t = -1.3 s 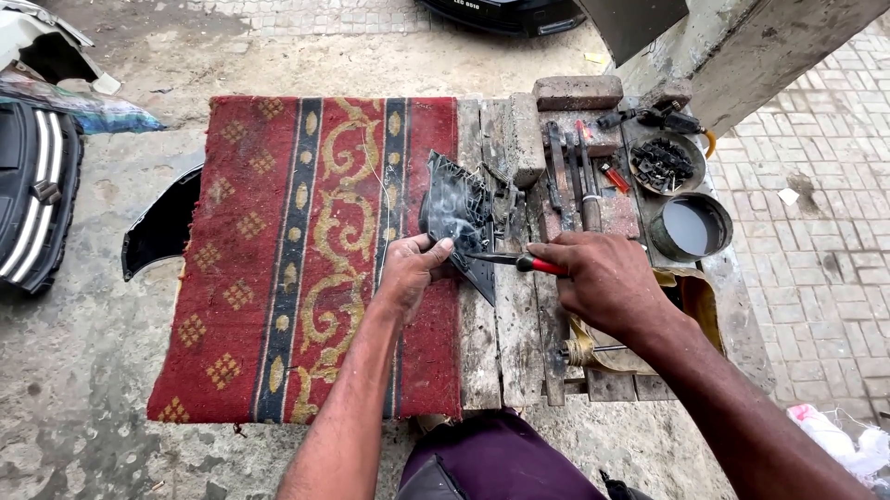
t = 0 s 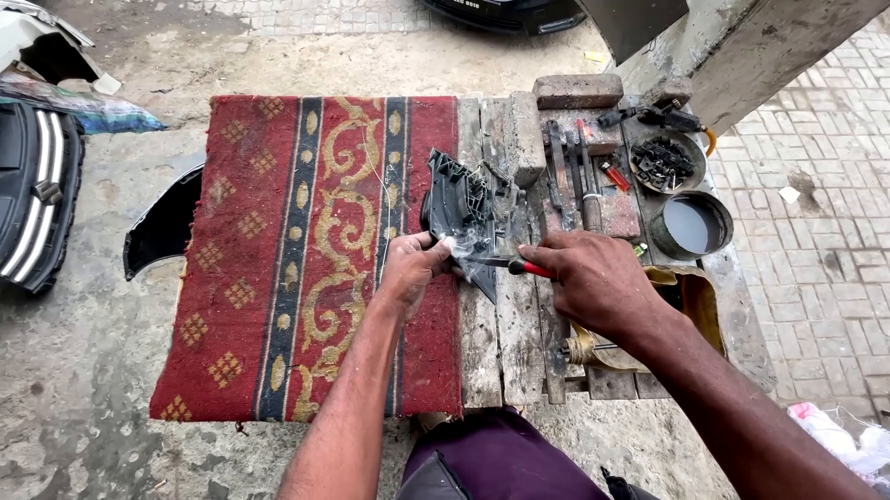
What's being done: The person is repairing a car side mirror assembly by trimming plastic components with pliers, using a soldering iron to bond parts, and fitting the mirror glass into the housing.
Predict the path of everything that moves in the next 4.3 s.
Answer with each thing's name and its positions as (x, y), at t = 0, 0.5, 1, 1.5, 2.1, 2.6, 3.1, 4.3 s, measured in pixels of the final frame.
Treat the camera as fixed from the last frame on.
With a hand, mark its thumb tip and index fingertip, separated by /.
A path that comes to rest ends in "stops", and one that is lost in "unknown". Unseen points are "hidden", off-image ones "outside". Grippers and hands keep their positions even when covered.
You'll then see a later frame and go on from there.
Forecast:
red-handled pliers: (516, 265) (520, 264) (520, 260) (521, 263) (521, 262) (525, 261) (527, 262) (512, 297)
right hand: (555, 274)/(519, 259) (557, 272)/(526, 263) (562, 267)/(525, 255) (562, 277)/(530, 260) (558, 271)/(530, 262) (563, 270)/(531, 260) (562, 271)/(532, 260) (510, 328)/(520, 307)

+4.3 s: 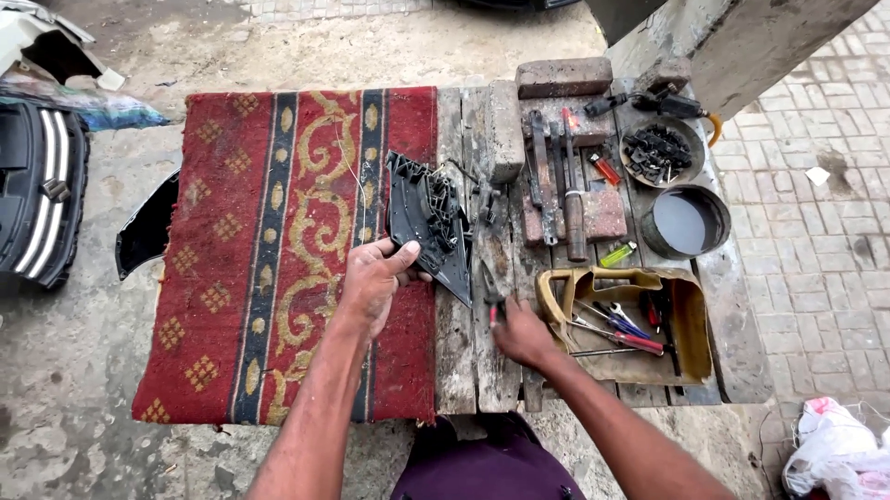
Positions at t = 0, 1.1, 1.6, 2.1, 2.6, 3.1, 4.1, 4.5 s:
red-handled pliers: (492, 299) (488, 334) (488, 334) (488, 334) (488, 334) (488, 334) hidden hidden
right hand: (489, 332)/(502, 308) (639, 226)/(661, 223) (506, 262)/(487, 222) (461, 296)/(427, 259) (463, 304)/(428, 263) (471, 314)/(432, 261) (468, 333)/(433, 261) (450, 339)/(438, 256)

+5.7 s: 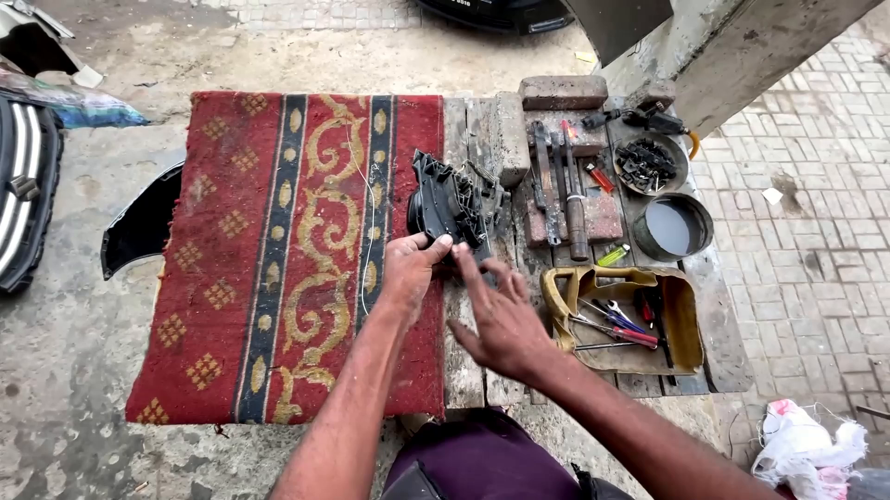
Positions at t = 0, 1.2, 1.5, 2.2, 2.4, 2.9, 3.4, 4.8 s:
black car side mirror assembly: (445, 210) (442, 211) (444, 208) (445, 208) (445, 209) (446, 228) (451, 245) (435, 267)
left hand: (447, 238)/(451, 240) (439, 237)/(443, 237) (444, 235)/(449, 235) (445, 239)/(450, 239) (445, 238)/(450, 238) (445, 257)/(447, 251) (453, 290)/(456, 278) (425, 267)/(420, 255)
right hand: (456, 324)/(466, 251) (444, 305)/(455, 241) (436, 309)/(463, 240) (451, 308)/(472, 242) (432, 310)/(458, 239) (502, 256)/(503, 240) (468, 271)/(477, 253) (476, 285)/(473, 277)

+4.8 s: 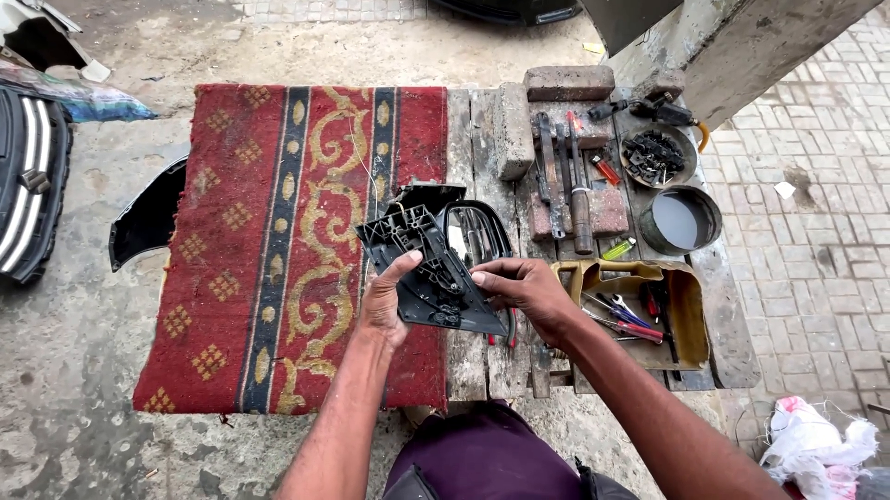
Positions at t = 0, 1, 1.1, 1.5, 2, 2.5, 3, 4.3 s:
black car side mirror assembly: (434, 260) (415, 276) (414, 276) (412, 274) (424, 246) (445, 237) (434, 234) (449, 205)
red-handled pliers: (506, 329) (501, 295) (500, 296) (503, 308) (581, 219) (628, 177) (616, 183) (615, 104)
left hand: (424, 259)/(419, 248) (387, 294)/(380, 286) (385, 289)/(379, 281) (387, 276)/(384, 268) (412, 248)/(405, 239) (424, 252)/(423, 232) (430, 255)/(427, 233) (442, 214)/(439, 199)
right hand: (475, 278)/(472, 270) (488, 327)/(519, 305) (483, 324)/(517, 307) (499, 306)/(498, 322) (562, 240)/(561, 253) (605, 210)/(600, 218) (606, 217)/(605, 217) (617, 124)/(622, 128)

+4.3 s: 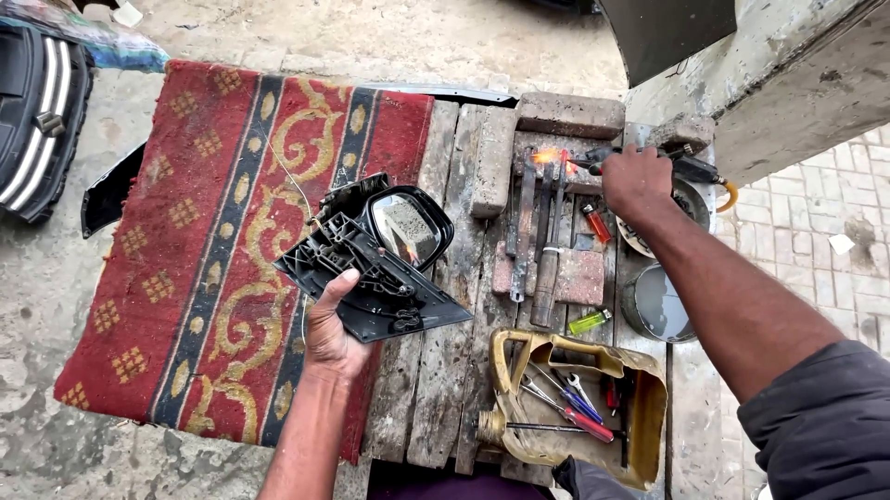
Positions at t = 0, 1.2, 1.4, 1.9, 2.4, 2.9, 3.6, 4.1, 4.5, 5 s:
black car side mirror assembly: (369, 261) (371, 270) (371, 270) (372, 269) (372, 267) (369, 268) (369, 269) (366, 267) (366, 266) (355, 275)
red-handled pliers: (595, 167) (597, 159) (591, 163) (595, 166) (589, 169) (590, 169) (596, 176) (593, 174) (594, 182) (597, 189)
left hand: (353, 274)/(361, 251) (363, 283)/(362, 256) (366, 283)/(365, 256) (364, 281)/(363, 254) (363, 281)/(365, 255) (361, 285)/(362, 260) (361, 285)/(362, 266) (361, 287)/(359, 271) (389, 277)/(376, 254) (414, 315)/(414, 316)
right hand: (614, 175)/(621, 180) (621, 170)/(625, 172) (615, 170)/(621, 170) (618, 172)/(625, 171) (610, 175)/(614, 180) (607, 179)/(612, 183) (611, 195)/(618, 192) (609, 192)/(617, 190) (610, 199)/(615, 204) (608, 211)/(612, 213)

